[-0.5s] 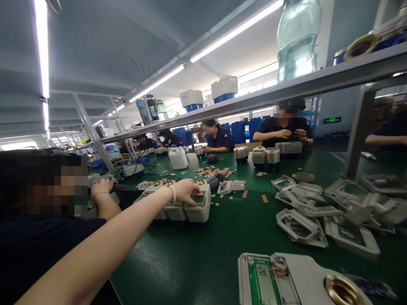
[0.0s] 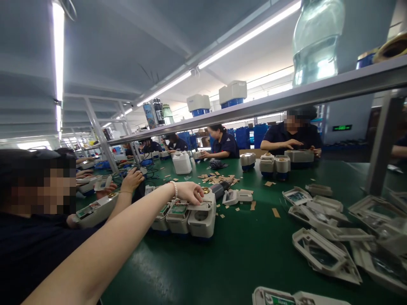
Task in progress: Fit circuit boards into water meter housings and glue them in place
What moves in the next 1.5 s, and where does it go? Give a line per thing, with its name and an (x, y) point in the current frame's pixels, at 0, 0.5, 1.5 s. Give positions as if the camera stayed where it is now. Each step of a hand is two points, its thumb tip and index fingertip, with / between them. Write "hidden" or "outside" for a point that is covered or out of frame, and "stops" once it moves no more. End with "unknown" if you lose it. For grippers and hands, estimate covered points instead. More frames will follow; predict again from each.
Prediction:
left hand: (203, 205)/(205, 201) (212, 249)/(219, 222) outside

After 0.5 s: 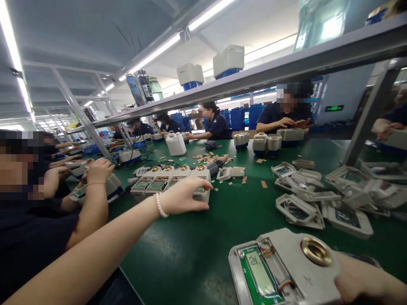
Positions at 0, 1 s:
left hand: (208, 211)/(213, 190) outside

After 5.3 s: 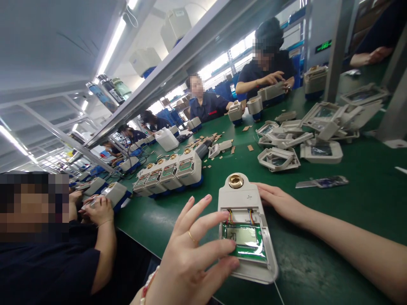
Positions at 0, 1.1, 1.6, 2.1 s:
left hand: (229, 250)/(236, 249) (239, 255)/(254, 231) (228, 249)/(226, 231) (229, 247)/(234, 235)

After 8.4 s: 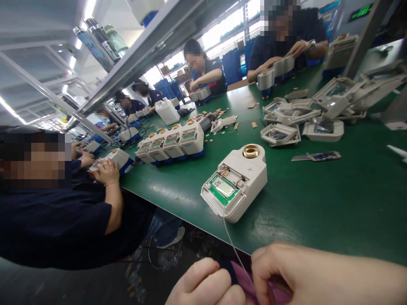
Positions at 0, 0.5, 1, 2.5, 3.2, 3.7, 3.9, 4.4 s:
thin grey wire: (234, 248) (234, 236) (233, 221) (222, 191) stops

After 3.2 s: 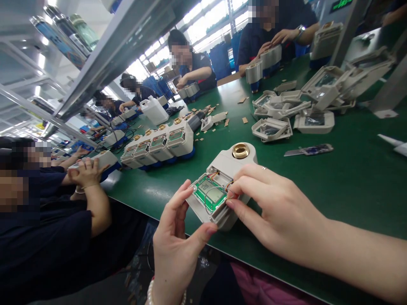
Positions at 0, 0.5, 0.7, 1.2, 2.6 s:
left hand: (212, 220)/(190, 191) (212, 221)/(190, 192) (213, 220)/(191, 192) (213, 220)/(192, 194) (221, 201)/(196, 176)
right hand: (232, 196)/(233, 205) (233, 197)/(233, 205) (233, 198)/(234, 204) (232, 197)/(233, 204) (236, 192)/(234, 192)

